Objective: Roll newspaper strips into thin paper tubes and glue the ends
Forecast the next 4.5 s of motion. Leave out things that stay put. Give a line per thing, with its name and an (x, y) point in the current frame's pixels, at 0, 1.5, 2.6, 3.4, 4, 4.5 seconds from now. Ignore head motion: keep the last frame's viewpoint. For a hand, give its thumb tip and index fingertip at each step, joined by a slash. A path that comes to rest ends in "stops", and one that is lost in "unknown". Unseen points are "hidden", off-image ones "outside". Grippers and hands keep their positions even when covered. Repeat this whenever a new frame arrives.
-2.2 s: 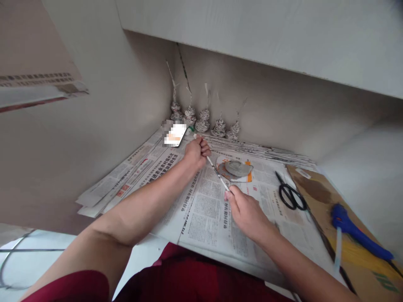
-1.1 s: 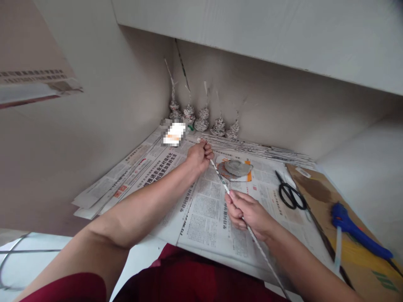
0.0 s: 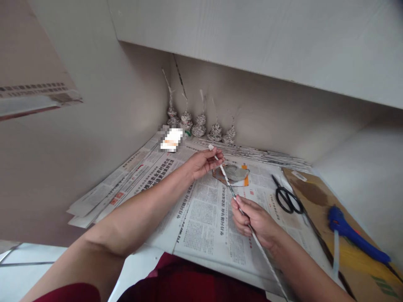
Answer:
thin rolled newspaper tube: (242, 214) (244, 221) (244, 220) (247, 223) (247, 226) (252, 221)
left hand: (216, 149)/(220, 151) (230, 167)/(231, 168) (221, 156)/(222, 158) (224, 159)/(225, 161) (226, 162)/(227, 162) (217, 154)/(218, 155)
right hand: (237, 195)/(238, 209) (237, 168)/(235, 167) (238, 196)/(234, 209) (239, 197)/(234, 210) (235, 189)/(235, 204) (250, 210)/(250, 226)

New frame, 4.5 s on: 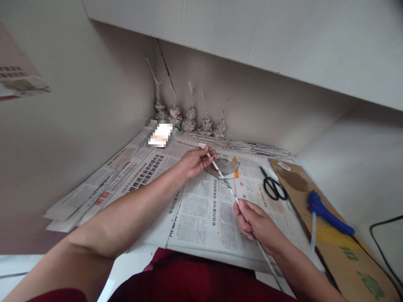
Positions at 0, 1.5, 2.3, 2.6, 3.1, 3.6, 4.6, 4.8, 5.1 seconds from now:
thin rolled newspaper tube: (242, 210) (247, 216) (241, 212) (238, 213) (239, 212) (240, 213) (240, 215) stops
left hand: (208, 148)/(208, 149) (206, 147)/(207, 149) (218, 159)/(220, 159) (222, 161)/(223, 161) (225, 165)/(226, 166) (225, 165)/(229, 167) (227, 170)/(233, 168) stops
right hand: (239, 200)/(239, 215) (247, 204)/(237, 213) (233, 190)/(226, 200) (230, 189)/(231, 203) (228, 183)/(225, 193) (229, 179)/(224, 189) (234, 184)/(224, 195) (269, 192)/(263, 191) (330, 220)/(327, 206)

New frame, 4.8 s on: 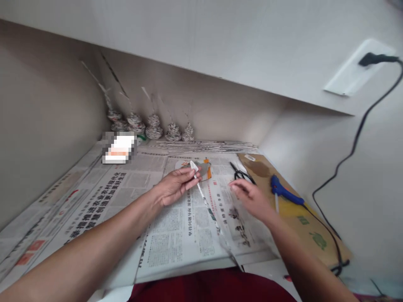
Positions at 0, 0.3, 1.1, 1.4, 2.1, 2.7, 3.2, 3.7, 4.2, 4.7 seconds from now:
blue hot glue gun: (282, 190) (284, 191) (244, 186) (234, 184) (231, 184) (228, 184) stops
left hand: (195, 173)/(199, 169) (196, 174)/(200, 170) (201, 177)/(206, 174) (202, 179)/(206, 177) (203, 182)/(207, 176) (203, 180)/(206, 175) stops
right hand: (238, 187)/(233, 187) (289, 197)/(286, 186) (244, 197)/(241, 206) (232, 197)/(232, 203) unknown

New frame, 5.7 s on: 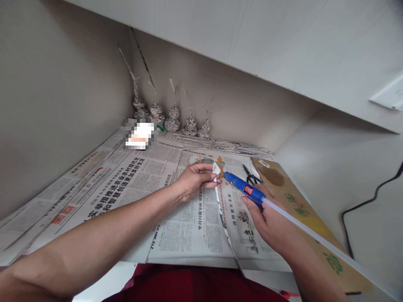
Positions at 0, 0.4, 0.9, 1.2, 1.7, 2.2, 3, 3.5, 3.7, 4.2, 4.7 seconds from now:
thin rolled newspaper tube: (223, 218) (224, 218) (225, 220) (225, 220) (229, 221) (232, 212) (230, 215) stops
blue hot glue gun: (248, 190) (262, 187) (289, 198) (300, 202) stops
left hand: (217, 176)/(220, 169) (217, 175)/(220, 169) (217, 176)/(218, 172) (216, 176)/(218, 172) (216, 175)/(217, 171) (209, 168)/(211, 163) (211, 171)/(211, 167) (211, 171)/(212, 167) (212, 172)/(213, 168) (212, 171)/(211, 168) (213, 172)/(215, 169)
right hand: (248, 198)/(246, 193) (265, 196)/(264, 186) unknown

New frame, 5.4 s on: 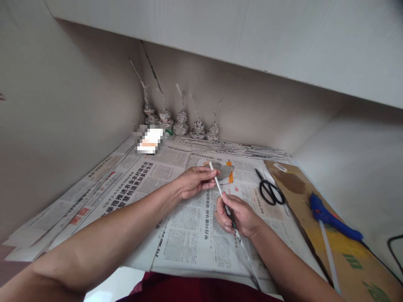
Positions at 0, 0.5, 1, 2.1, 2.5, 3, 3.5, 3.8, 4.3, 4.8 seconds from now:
thin rolled newspaper tube: (235, 227) (236, 227) (230, 218) (232, 219) (236, 215) (297, 229) (252, 157) hidden hidden hidden
left hand: (217, 173)/(219, 173) (217, 172)/(222, 172) (202, 154)/(202, 158) (224, 185)/(225, 186) (205, 158)/(206, 161) (206, 159)/(204, 163) (208, 161)/(203, 172) (208, 163)/(204, 173) (209, 171)/(207, 173) (211, 174)/(215, 171)
right hand: (224, 193)/(222, 212) (225, 191)/(222, 213) (221, 195)/(215, 209) (224, 192)/(221, 205) (226, 194)/(224, 207) (284, 171)/(282, 178) (256, 154)/(255, 153) (239, 141)/(235, 142) (232, 160)/(231, 164) (217, 174)/(213, 170)

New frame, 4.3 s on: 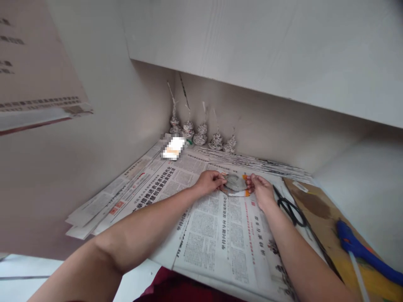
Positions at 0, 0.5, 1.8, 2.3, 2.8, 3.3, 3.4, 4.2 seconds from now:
flat newspaper strip: hidden hidden hidden (141, 165) (145, 161) (160, 151) (161, 150) (214, 185)
left hand: (228, 181)/(225, 184) (229, 184)/(232, 182) (231, 186)/(220, 188) (144, 172)/(137, 173) (147, 166)/(138, 169) unknown
right hand: (250, 173)/(248, 177) (234, 186)/(230, 181) (236, 183)/(232, 181) (236, 183)/(233, 180) (238, 183)/(235, 177) (239, 183)/(236, 176) (239, 183)/(236, 176) (247, 174)/(244, 176)

